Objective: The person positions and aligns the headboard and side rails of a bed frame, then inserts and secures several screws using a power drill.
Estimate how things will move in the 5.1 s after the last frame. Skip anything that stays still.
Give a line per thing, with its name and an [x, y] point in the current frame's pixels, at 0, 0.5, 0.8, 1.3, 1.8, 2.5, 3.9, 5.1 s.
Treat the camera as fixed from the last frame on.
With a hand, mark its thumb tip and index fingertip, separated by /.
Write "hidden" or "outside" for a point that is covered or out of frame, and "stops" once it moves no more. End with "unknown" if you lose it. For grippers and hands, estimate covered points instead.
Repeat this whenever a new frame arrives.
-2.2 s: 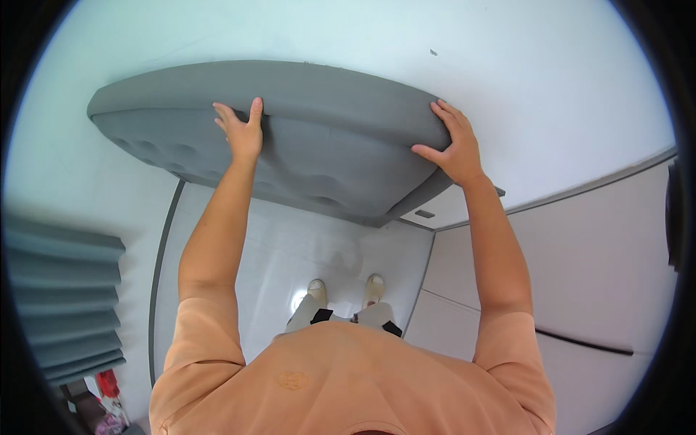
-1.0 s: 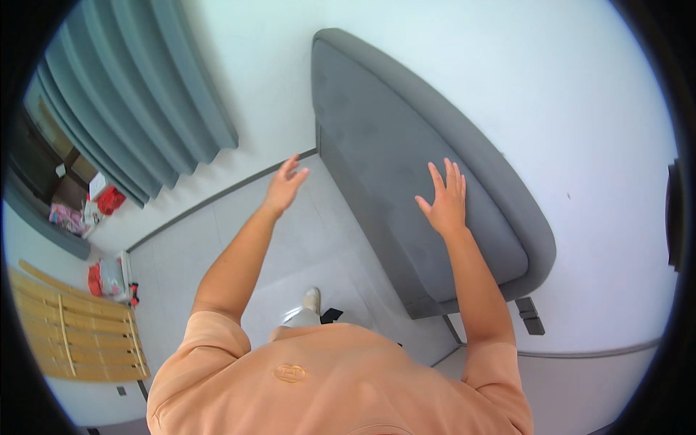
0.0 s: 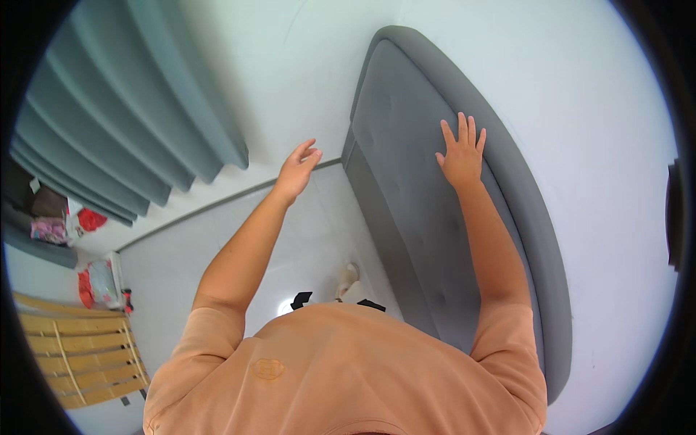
left hand: [320, 153]/[314, 142] [380, 100]/[362, 100] [407, 115]/[380, 113] [383, 118]/[381, 114] [269, 117]/[272, 115] [120, 345]/[119, 339] unknown
right hand: [442, 155]/[446, 122] [445, 136]/[463, 99] [448, 143]/[477, 115] [453, 138]/[476, 110] [366, 151]/[391, 126] [159, 268]/[148, 229] unknown

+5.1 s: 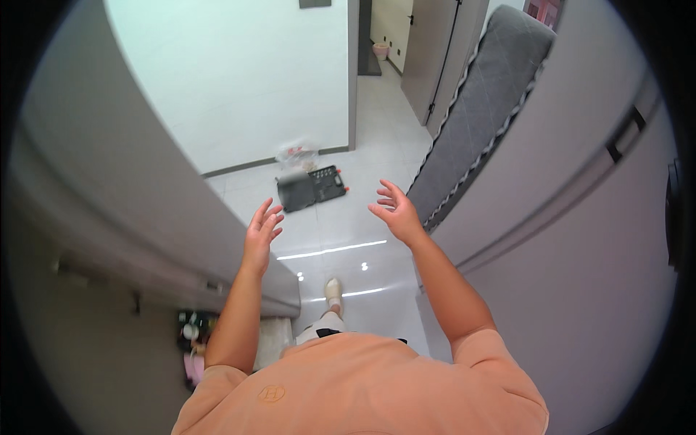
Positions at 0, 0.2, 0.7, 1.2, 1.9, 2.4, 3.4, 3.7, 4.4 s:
grey upholstered bed frame with wooden crossbars: [367, 46] [367, 46] [367, 46] [367, 46] [367, 46] [367, 46] [357, 11] [360, 9] [378, 4]
left hand: [273, 216]/[270, 201] [306, 152]/[304, 147] [345, 64]/[341, 63] [378, 34]/[374, 33] [359, 30]/[352, 32] [356, 19]/[351, 20] [360, 7]/[358, 13] [361, 8]/[359, 14] [368, 9]/[366, 15]
right hand: [371, 208]/[383, 182] [387, 165]/[398, 149] [393, 80]/[403, 77] [403, 49]/[408, 48] [395, 34]/[397, 34] [380, 21]/[381, 22] [368, 10]/[367, 13] [369, 10]/[369, 13] [376, 11]/[377, 15]

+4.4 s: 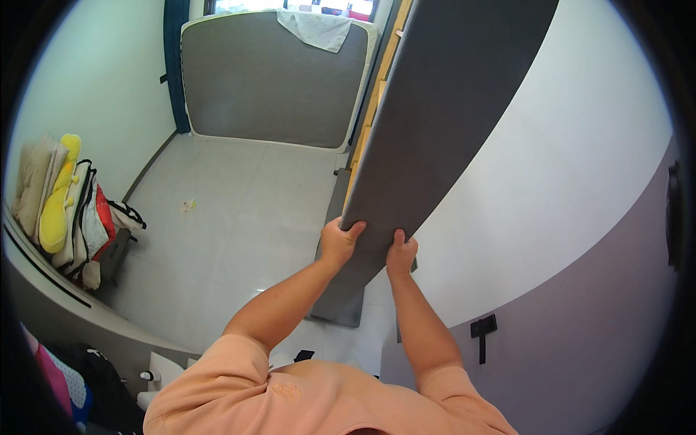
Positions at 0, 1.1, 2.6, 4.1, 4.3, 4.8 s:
grey upholstered bed frame with wooden crossbars: [419, 141] [405, 263] outside hidden hidden hidden
left hand: [367, 223]/[355, 226] [363, 348]/[349, 334] unknown
right hand: [398, 228]/[395, 226] [396, 343]/[396, 336] unknown

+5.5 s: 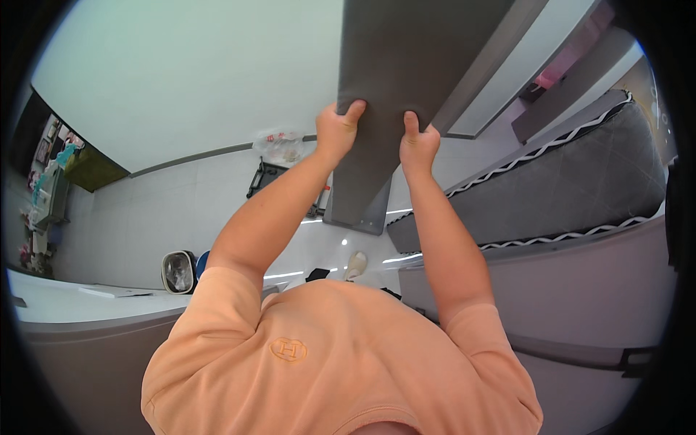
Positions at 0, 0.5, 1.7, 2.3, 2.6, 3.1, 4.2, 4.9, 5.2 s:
grey upholstered bed frame with wooden crossbars: [391, 76] [394, 75] [429, 209] [331, 302] [396, 196] [416, 288] [412, 280] [377, 346] [293, 375]
left hand: [366, 103]/[355, 110] [351, 123]/[342, 128] [351, 315]/[340, 283] [297, 371]/[295, 347] [309, 359]/[307, 335] [322, 355]/[317, 321] [337, 347]/[330, 332] [303, 400]/[300, 382] [276, 431]/[273, 403]
right hand: [406, 112]/[406, 118] [389, 132]/[392, 141] [396, 320]/[400, 300] [351, 391]/[368, 371] [357, 382]/[366, 363] [377, 390]/[376, 359] [357, 343]/[367, 330] [327, 387]/[340, 373] [308, 408]/[319, 398]

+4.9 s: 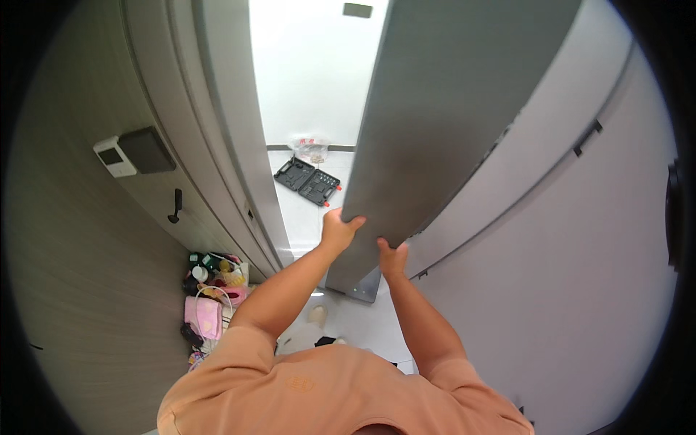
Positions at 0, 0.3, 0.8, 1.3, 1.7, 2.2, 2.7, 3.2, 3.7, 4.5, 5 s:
grey upholstered bed frame with wooden crossbars: [419, 147] [369, 160] [396, 199] [441, 242] [434, 314] [430, 380] outside outside outside outside outside
left hand: [366, 217]/[360, 214] [344, 242]/[335, 232] [350, 290]/[344, 276] [362, 353]/[355, 338] [356, 410]/[349, 394] outside outside outside outside unknown
right hand: [376, 239]/[383, 233] [358, 261]/[366, 257] [362, 299]/[370, 291] [376, 352]/[384, 340] [370, 403]/[379, 388] outside/[385, 430] outside outside outside unknown

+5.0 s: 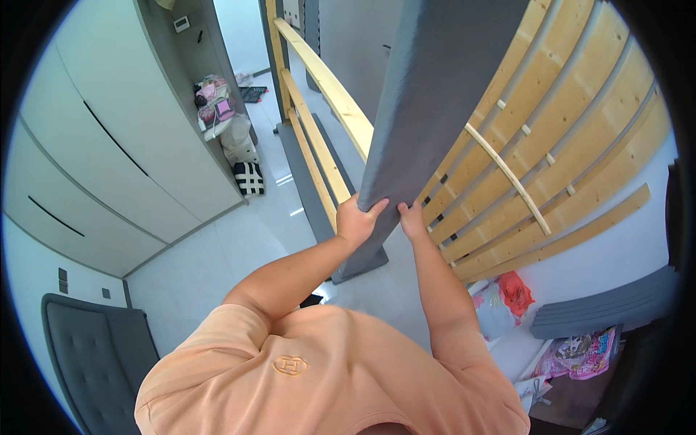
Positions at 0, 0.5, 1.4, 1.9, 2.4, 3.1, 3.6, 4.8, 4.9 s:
grey upholstered bed frame with wooden crossbars: [391, 141] [371, 130] [345, 100] [345, 105] [347, 113] [373, 145] [402, 174] [438, 239] [449, 240]
left hand: [385, 201]/[375, 196] [380, 204]/[374, 188] [283, 103]/[290, 114] [289, 61]/[301, 80] [299, 51]/[316, 57] [303, 61]/[319, 65] [325, 88]/[344, 93] [405, 187]/[424, 199] [420, 198]/[427, 212]
right hand: [394, 201]/[400, 192] [378, 176]/[432, 159] [365, 177]/[368, 181] [396, 180]/[398, 178] [414, 204]/[418, 203] [451, 241]/[455, 237] [509, 324]/[510, 314] [522, 420]/[516, 400] [514, 414]/[506, 400]

